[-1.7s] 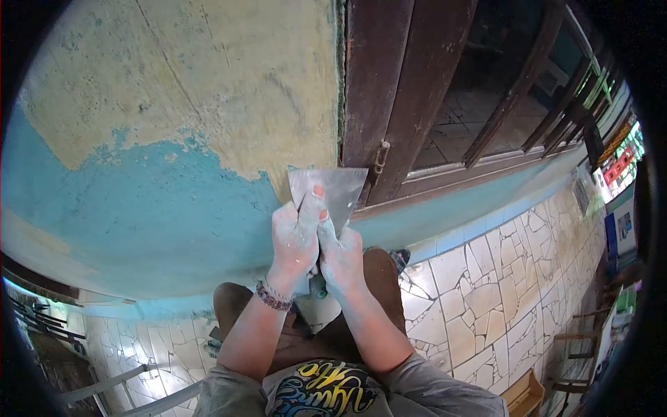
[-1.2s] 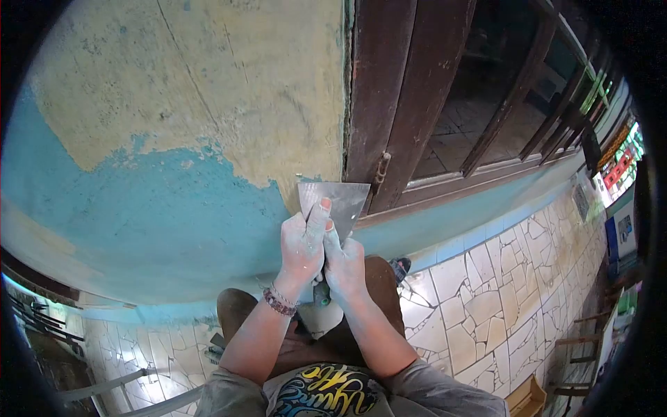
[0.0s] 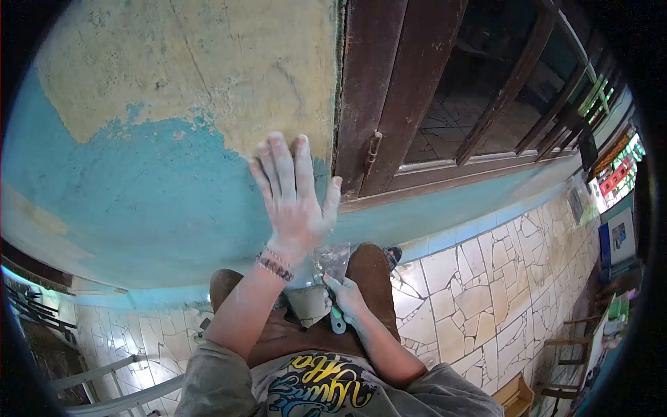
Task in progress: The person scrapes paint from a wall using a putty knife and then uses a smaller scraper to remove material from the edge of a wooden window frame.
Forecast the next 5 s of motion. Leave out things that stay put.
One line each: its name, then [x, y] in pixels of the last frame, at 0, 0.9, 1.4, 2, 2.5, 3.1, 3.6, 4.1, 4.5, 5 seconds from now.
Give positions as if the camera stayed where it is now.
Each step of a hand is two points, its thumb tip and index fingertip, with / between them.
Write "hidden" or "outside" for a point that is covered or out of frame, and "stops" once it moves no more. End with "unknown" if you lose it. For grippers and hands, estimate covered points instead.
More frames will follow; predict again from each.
wide metal putty knife with gray-green handle: [333, 275] [318, 285] [280, 267] [252, 238] [253, 239] [250, 229] [248, 226] [261, 224] stops
left hand: [329, 177]/[299, 143] [306, 281]/[300, 267] [267, 315]/[264, 290] [228, 275]/[227, 255] [240, 275]/[235, 258] [234, 268]/[225, 266] [235, 262]/[224, 258] [246, 260]/[234, 255] [240, 262]/[227, 262] [241, 263]/[231, 261]
right hand: [326, 276]/[324, 285] [316, 298]/[317, 288] [271, 282]/[287, 257] [270, 202]/[255, 212] [269, 198]/[256, 217] [262, 184]/[250, 212] [268, 178]/[256, 208] [288, 177]/[267, 207] [273, 182]/[262, 209] [271, 187]/[262, 213]

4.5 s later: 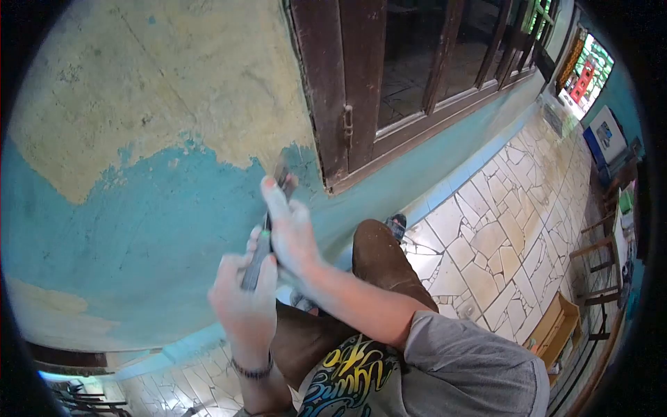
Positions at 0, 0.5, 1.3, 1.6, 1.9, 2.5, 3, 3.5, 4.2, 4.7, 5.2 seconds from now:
wide metal putty knife with gray-green handle: [267, 224] [268, 224] [267, 228] [264, 228] [270, 228] [274, 226] [269, 231] [269, 230] [269, 224] [267, 222] [279, 218]
left hand: [264, 263]/[251, 268] [265, 264]/[255, 266] [269, 265]/[261, 271] [263, 267]/[254, 275] [269, 263]/[259, 268] [274, 260]/[263, 267] [272, 265]/[263, 269] [273, 266]/[264, 271] [270, 260]/[264, 265] [266, 260]/[255, 263] [279, 251]/[266, 256]
right hand: [270, 178]/[267, 208] [269, 183]/[268, 212] [264, 189]/[267, 217] [268, 181]/[266, 213] [271, 176]/[271, 209] [275, 180]/[276, 208] [267, 189]/[268, 215] [264, 191]/[268, 219] [267, 178]/[268, 212] [267, 177]/[270, 203] [284, 172]/[274, 202]

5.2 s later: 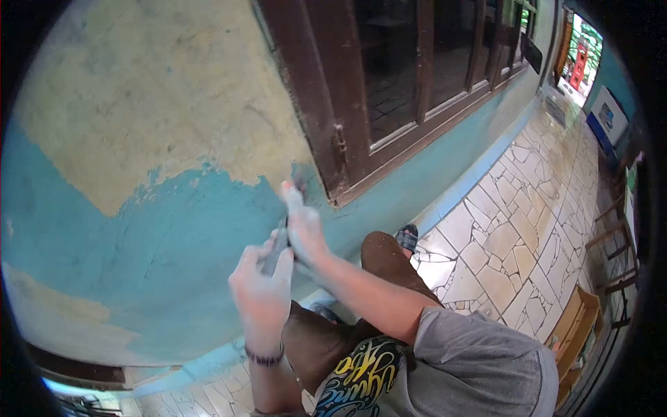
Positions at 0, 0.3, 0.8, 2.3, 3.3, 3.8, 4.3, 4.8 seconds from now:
wide metal putty knife with gray-green handle: [285, 225] [291, 253] hidden [323, 142] [342, 148] [347, 162] [342, 183] [346, 183]
left hand: [285, 253]/[275, 258] [292, 292]/[278, 291] [351, 289]/[337, 278] [375, 153]/[311, 144] [384, 167]/[323, 151] [374, 171]/[318, 161] [358, 179]/[306, 171] [361, 183]/[313, 170]
right hand: [286, 186]/[281, 213] [297, 255]/[311, 243] [353, 288]/[334, 271] [399, 66]/[395, 101] [420, 97]/[414, 121] [429, 135]/[405, 147] [381, 196]/[372, 180] [381, 199]/[372, 183]

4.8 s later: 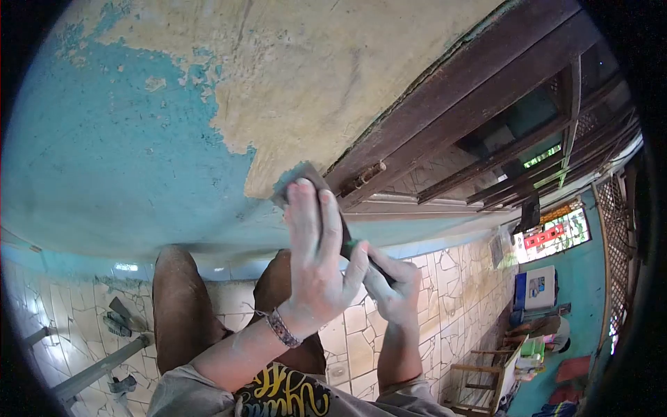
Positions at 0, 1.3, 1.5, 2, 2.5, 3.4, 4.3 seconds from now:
wide metal putty knife with gray-green handle: [339, 229] [203, 281] [214, 262] [217, 237] [226, 234] stops
left hand: [359, 246]/[322, 191] [171, 345]/[192, 289] [179, 321]/[182, 272] [177, 280]/[169, 252] [185, 283]/[178, 258] [187, 290]/[177, 268] [189, 295]/[178, 272]
right hand: [358, 268]/[359, 244] [226, 274]/[193, 281] [260, 226]/[236, 221] [268, 198]/[232, 205] [277, 191]/[234, 206] [267, 189]/[229, 198] [277, 189]/[236, 197]

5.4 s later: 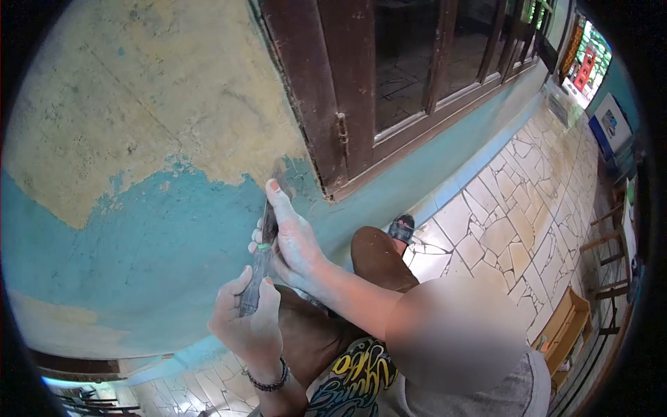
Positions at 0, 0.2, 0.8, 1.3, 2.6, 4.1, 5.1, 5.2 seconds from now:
wide metal putty knife with gray-green handle: [268, 234] [274, 228] [272, 231] [271, 232] [271, 236] [304, 257] [219, 193] [217, 191]
left hand: [263, 284]/[249, 273] [266, 281]/[251, 270] [269, 282]/[253, 269] [265, 283]/[252, 272] [263, 282]/[252, 274] [301, 268]/[295, 258] [240, 181]/[229, 188] [235, 178]/[224, 187]
right hand: [274, 183]/[263, 207] [280, 178]/[267, 205] [282, 178]/[268, 204] [280, 179]/[267, 209] [276, 185]/[265, 211] [362, 301]/[385, 285] [59, 182]/[125, 223] [76, 145]/[132, 198]

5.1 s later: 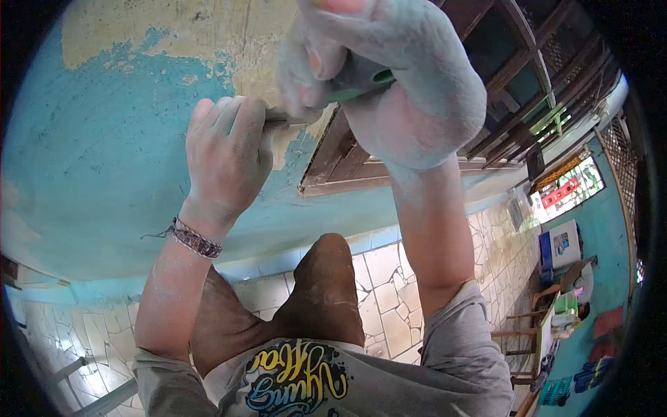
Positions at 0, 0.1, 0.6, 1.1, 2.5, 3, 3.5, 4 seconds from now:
wide metal putty knife with gray-green handle: [299, 108] [296, 106] [292, 104] [313, 191] [270, 194] [268, 192] [266, 190] [263, 187]
left hand: [268, 122]/[261, 120] [267, 116]/[260, 115] [255, 116]/[252, 118] [268, 196]/[255, 196] [279, 180]/[283, 190] [275, 176]/[277, 187] [276, 177]/[279, 187] [274, 171]/[277, 184]
right hand: outside/[350, 29] outside/[349, 24] outside/[309, 38] [460, 149]/[428, 187] [275, 219]/[260, 237] [274, 216]/[264, 243] [265, 217]/[255, 240] [264, 208]/[252, 230]

